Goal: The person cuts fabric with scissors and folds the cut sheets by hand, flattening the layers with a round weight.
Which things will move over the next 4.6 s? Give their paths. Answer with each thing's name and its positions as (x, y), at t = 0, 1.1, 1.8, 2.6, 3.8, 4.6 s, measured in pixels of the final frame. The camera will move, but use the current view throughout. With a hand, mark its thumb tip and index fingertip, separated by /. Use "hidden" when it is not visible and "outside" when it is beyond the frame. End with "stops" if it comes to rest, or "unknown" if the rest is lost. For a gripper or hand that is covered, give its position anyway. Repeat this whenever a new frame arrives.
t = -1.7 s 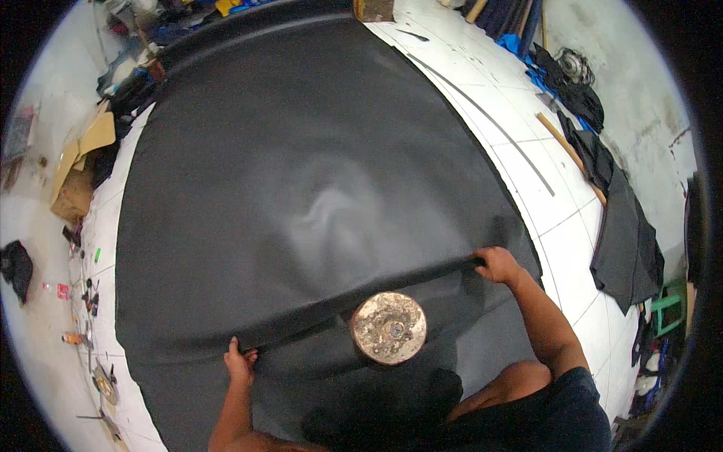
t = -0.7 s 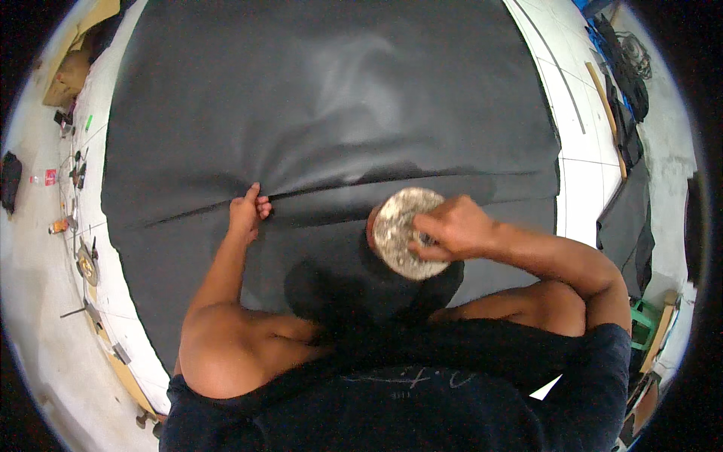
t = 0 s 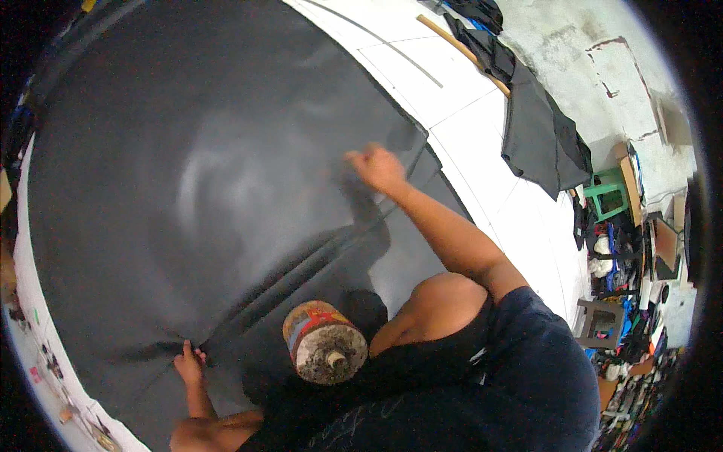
round red can weight: (323, 342) (323, 342) (323, 342) (323, 342) (311, 345) (246, 294)
large black fabric sheet: (203, 158) (229, 146) (234, 143) (189, 226) (166, 255) (143, 264)
left hand: (182, 339)/(189, 349) (187, 352)/(194, 365) (187, 351)/(192, 364) (160, 373)/(164, 378) (164, 379)/(167, 391) (172, 369)/(174, 380)
right hand: (347, 156)/(366, 160) (427, 169)/(429, 177) (429, 170)/(436, 172) (437, 163)/(440, 163) (354, 349)/(339, 340) (266, 280)/(257, 256)

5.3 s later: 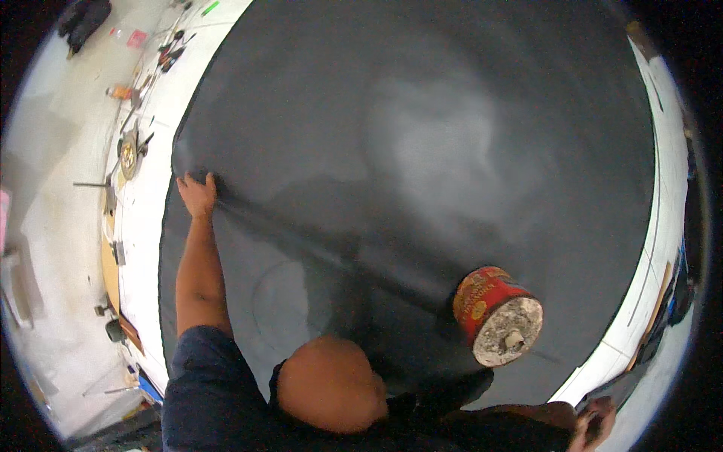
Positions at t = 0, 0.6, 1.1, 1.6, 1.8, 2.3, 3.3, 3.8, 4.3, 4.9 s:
large black fabric sheet: (424, 130) (550, 39) (550, 39) (550, 39) (550, 39) (550, 39) (550, 39) (550, 39) (550, 39) (577, 59)
left hand: (217, 176)/(196, 172) (335, 213)/(322, 173) outside/(403, 451) unknown
right hand: (585, 415)/(592, 400) (508, 429)/(509, 413) unknown

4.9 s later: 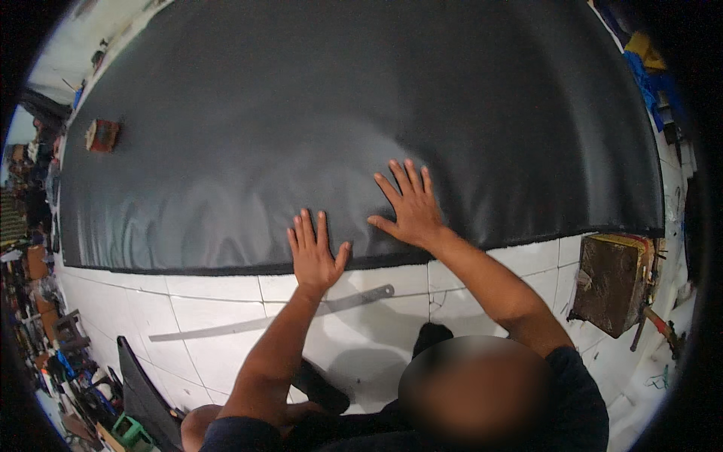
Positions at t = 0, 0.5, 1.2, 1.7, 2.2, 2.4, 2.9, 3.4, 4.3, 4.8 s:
large black fabric sheet: (345, 119) (335, 74) (355, 116) (363, 124) (385, 142) (385, 142) (403, 152) (394, 144) (389, 132) (385, 127)
black scissors: (501, 345) (501, 345) (501, 345) (517, 328) (496, 315) (454, 303) (443, 305) (430, 297) (427, 281) (424, 257)
left hand: (343, 244)/(316, 214) (259, 247)/(239, 257) (248, 247)/(256, 245) (256, 256)/(251, 263) (403, 265)/(410, 245) (406, 264)/(413, 245) (407, 270)/(413, 249) (401, 280)/(412, 251) (404, 286)/(411, 253) (402, 287)/(409, 254)
right hand: (373, 222)/(378, 179) (415, 213)/(423, 182) (497, 314)/(507, 306) (471, 368)/(481, 361) (467, 355)/(473, 346) (443, 344)/(445, 333) (439, 335)/(435, 339) (418, 320)/(425, 325) (417, 306)/(422, 315) (412, 283)/(416, 291)

